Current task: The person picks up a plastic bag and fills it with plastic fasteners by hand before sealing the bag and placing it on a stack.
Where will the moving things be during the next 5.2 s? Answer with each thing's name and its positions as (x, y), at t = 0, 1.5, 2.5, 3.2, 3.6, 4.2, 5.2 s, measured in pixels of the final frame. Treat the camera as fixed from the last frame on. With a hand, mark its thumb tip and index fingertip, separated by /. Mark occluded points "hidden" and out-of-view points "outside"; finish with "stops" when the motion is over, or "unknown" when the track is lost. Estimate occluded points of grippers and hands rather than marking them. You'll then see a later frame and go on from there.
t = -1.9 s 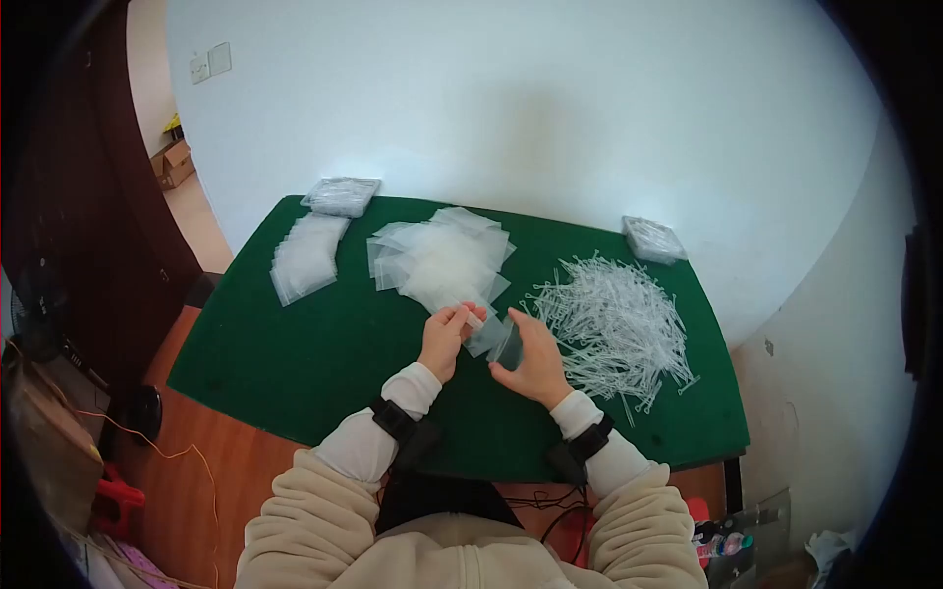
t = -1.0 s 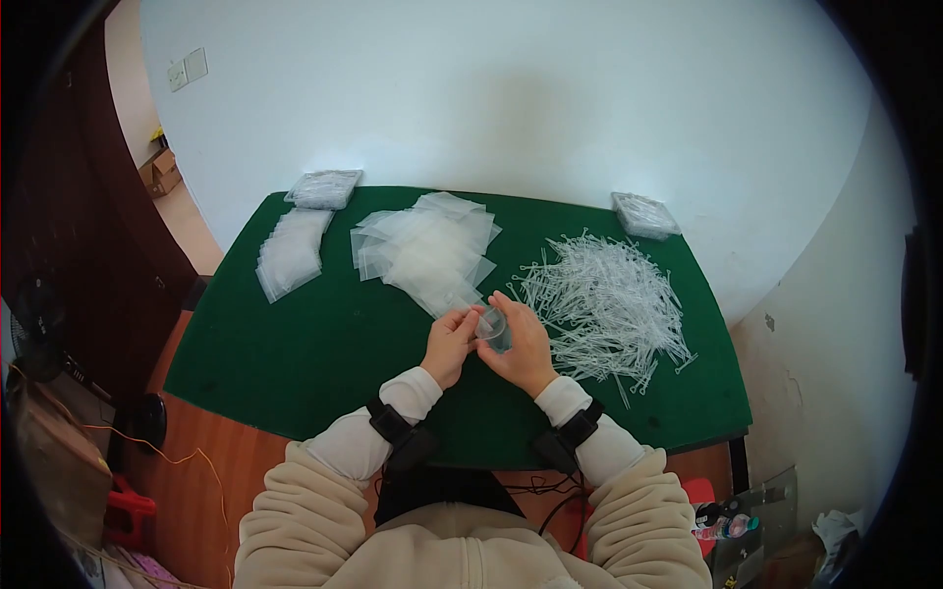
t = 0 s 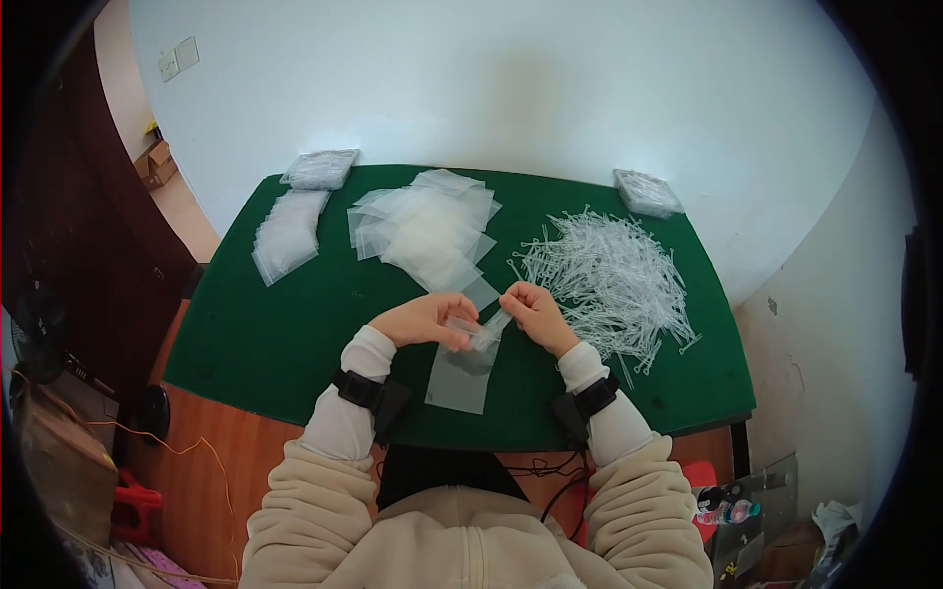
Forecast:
clear zip bag of plastic fasteners: (463, 367) (479, 323) (473, 307) (490, 313) (493, 309) stops
left hand: (471, 327)/(473, 327) (463, 287)/(462, 299) (449, 272)/(463, 289) (467, 289)/(475, 294) (483, 309)/(495, 291) (465, 291)/(463, 286) (468, 289)/(471, 293)
right hand: (501, 302)/(503, 309) (498, 303)/(498, 313) (500, 300)/(496, 308) (515, 286)/(509, 304) (521, 285)/(514, 297) (514, 289)/(512, 300) (513, 288)/(511, 302)

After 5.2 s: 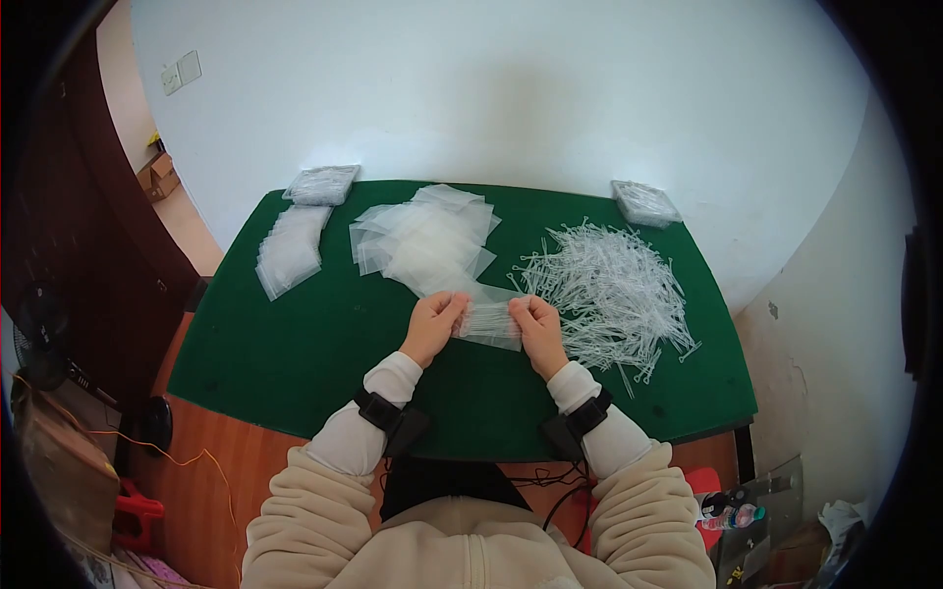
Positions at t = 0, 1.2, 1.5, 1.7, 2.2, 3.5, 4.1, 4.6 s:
clear zip bag of plastic fasteners: (489, 318) (479, 306) (458, 306) (477, 310) (478, 330) (490, 364) (485, 371) (485, 370)
left hand: (469, 303)/(471, 307) (443, 285)/(447, 299) (453, 288)/(453, 297) (474, 304)/(477, 290) (423, 272)/(428, 261) (481, 326)/(480, 329) stops
right hand: (513, 301)/(510, 315) (528, 295)/(520, 312) (511, 307)/(517, 297) (488, 329)/(492, 294) (484, 343)/(471, 320) (496, 320)/(495, 324) stops

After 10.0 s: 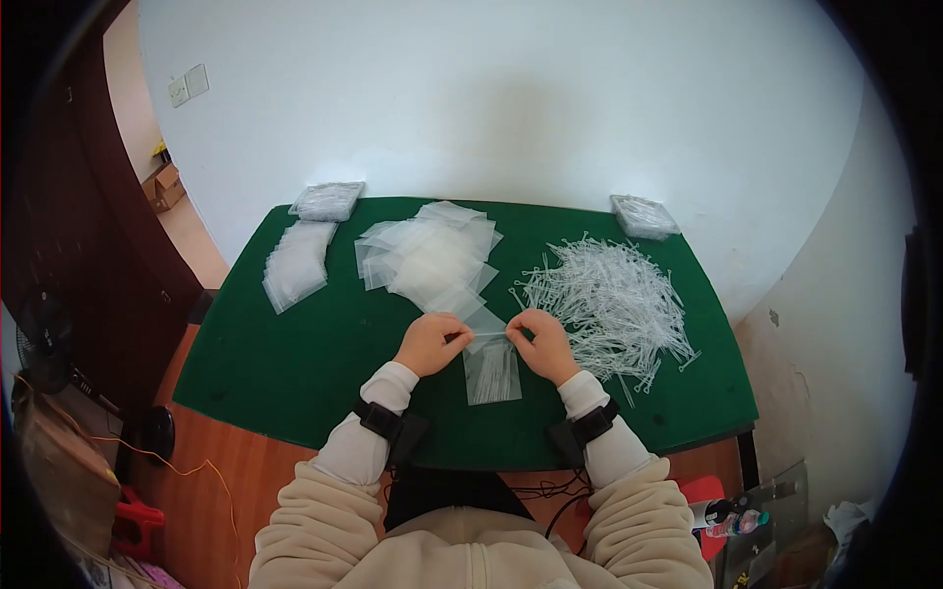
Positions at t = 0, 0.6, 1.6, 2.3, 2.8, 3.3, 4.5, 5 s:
clear zip bag of plastic fasteners: (491, 368) (501, 380) (520, 352) (486, 368) (490, 389) (492, 383) (499, 386) (494, 371)
left hand: (470, 338)/(466, 339) (481, 349)/(478, 347) (471, 335)/(470, 337) (479, 337)/(484, 334) (486, 355)/(482, 356) (482, 347)/(477, 352) (480, 351)/(478, 355) (470, 344)/(473, 350)
right hand: (510, 332)/(514, 329) (497, 347)/(502, 347) (527, 314)/(524, 320) (497, 342)/(495, 349) (493, 344)/(494, 346) (498, 339)/(502, 343) (499, 350)/(501, 350) (513, 334)/(512, 343)

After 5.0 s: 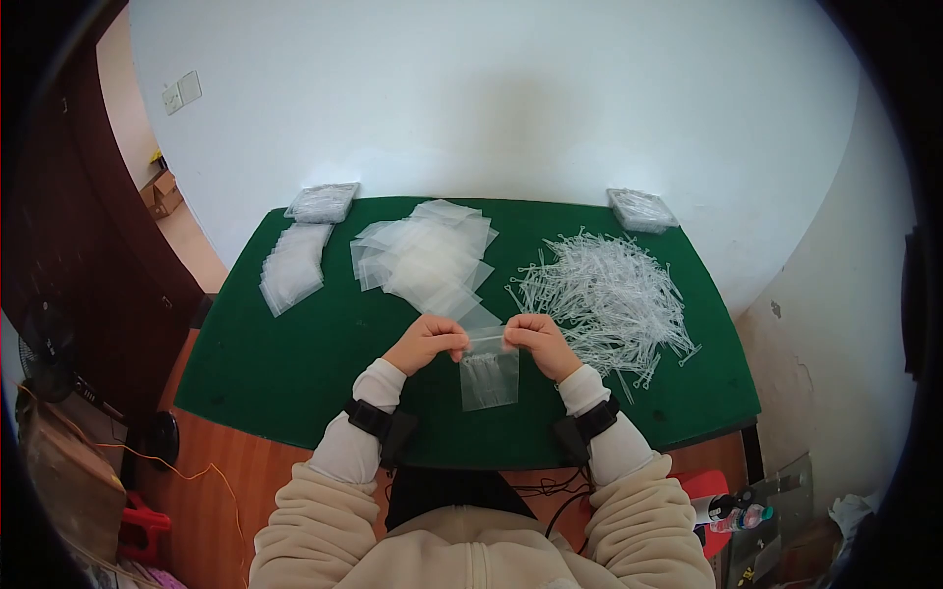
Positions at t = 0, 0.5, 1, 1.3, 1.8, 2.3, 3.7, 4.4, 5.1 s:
clear zip bag of plastic fasteners: (489, 370) (489, 380) (497, 365) (492, 370) (498, 401) (495, 386) (491, 382) (506, 357) (482, 346)
left hand: (464, 342)/(467, 349) (479, 345)/(483, 352) (464, 330)/(469, 337) (464, 333)/(468, 342) (484, 362)/(477, 371) (477, 350)/(479, 358) (479, 347)/(479, 357) (476, 342)/(477, 349) (469, 330)/(468, 338)
right hand: (508, 332)/(507, 341) (499, 338)/(499, 349) (512, 324)/(515, 336) (506, 331)/(509, 342) (488, 363)/(491, 364) (496, 352)/(496, 361) (500, 332)/(502, 341) (512, 322)/(514, 333) (496, 337)/(499, 346)

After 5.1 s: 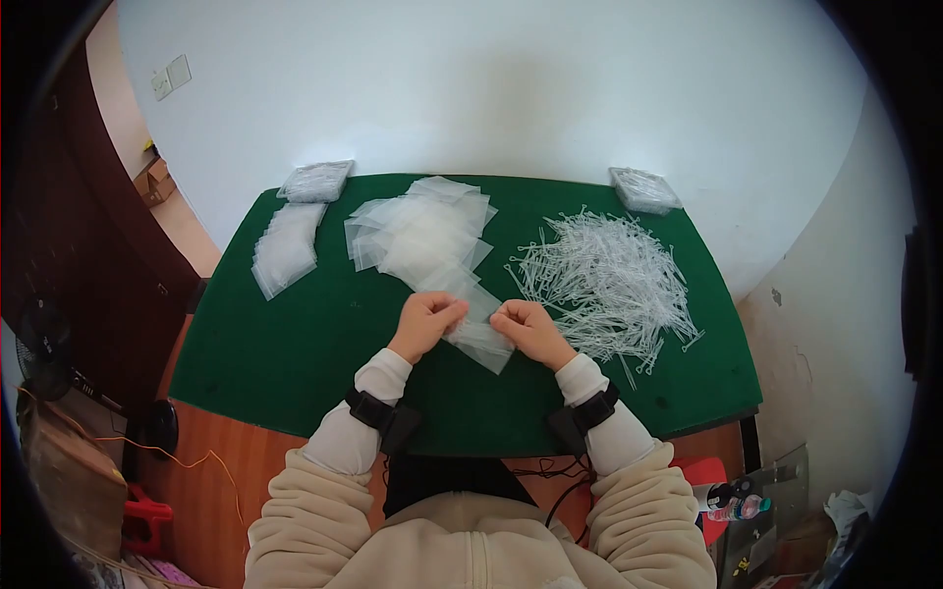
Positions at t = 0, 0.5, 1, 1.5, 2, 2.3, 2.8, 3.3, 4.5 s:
clear zip bag of plastic fasteners: (480, 330) (482, 313) (478, 300) (356, 276) (283, 259) (285, 251) (301, 263) stops
left hand: (466, 312)/(465, 320) (455, 298)/(456, 307) (445, 288)/(449, 293) (352, 267)/(355, 268) (280, 270)/(256, 263) (294, 276)/(244, 253) (304, 244)/(247, 231) (467, 273)/(436, 228) (462, 293)/(459, 271)
right hand: (495, 320)/(498, 328) (515, 296)/(514, 308) (501, 315)/(502, 322) (497, 326)/(500, 331) (497, 325)/(501, 331) (496, 323)/(501, 329) (566, 293)/(589, 275) (544, 309)/(552, 296) (553, 311)/(549, 308)

